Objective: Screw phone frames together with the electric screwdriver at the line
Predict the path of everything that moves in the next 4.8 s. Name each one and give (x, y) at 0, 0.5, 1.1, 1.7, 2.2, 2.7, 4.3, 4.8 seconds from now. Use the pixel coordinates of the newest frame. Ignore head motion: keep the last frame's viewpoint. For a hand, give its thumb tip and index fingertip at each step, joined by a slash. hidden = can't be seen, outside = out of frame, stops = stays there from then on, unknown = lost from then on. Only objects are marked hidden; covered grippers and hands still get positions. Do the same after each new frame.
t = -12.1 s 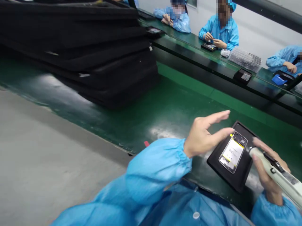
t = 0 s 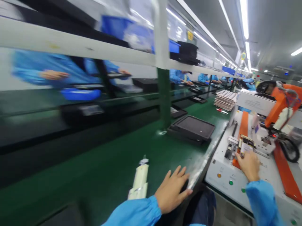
open phone frame with white battery: (246, 147) (252, 144) outside outside outside stops
open phone frame with white battery: hidden hidden hidden hidden hidden hidden (140, 116) (124, 150)
black foam tray: (59, 217) (59, 217) outside outside stops
black foam tray: hidden hidden hidden hidden hidden hidden (144, 118) (129, 156)
left hand: (188, 192)/(190, 174) outside outside outside unknown
right hand: (238, 154)/(244, 156) (246, 151)/(248, 152) outside (148, 223)/(153, 206) outside/(152, 210) outside (117, 132)/(122, 127) unknown

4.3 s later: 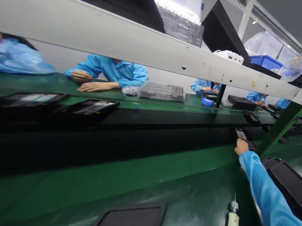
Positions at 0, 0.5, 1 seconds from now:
open phone frame with white battery: (241, 134) (237, 173) outside
black foam tray: (244, 137) (240, 185) outside

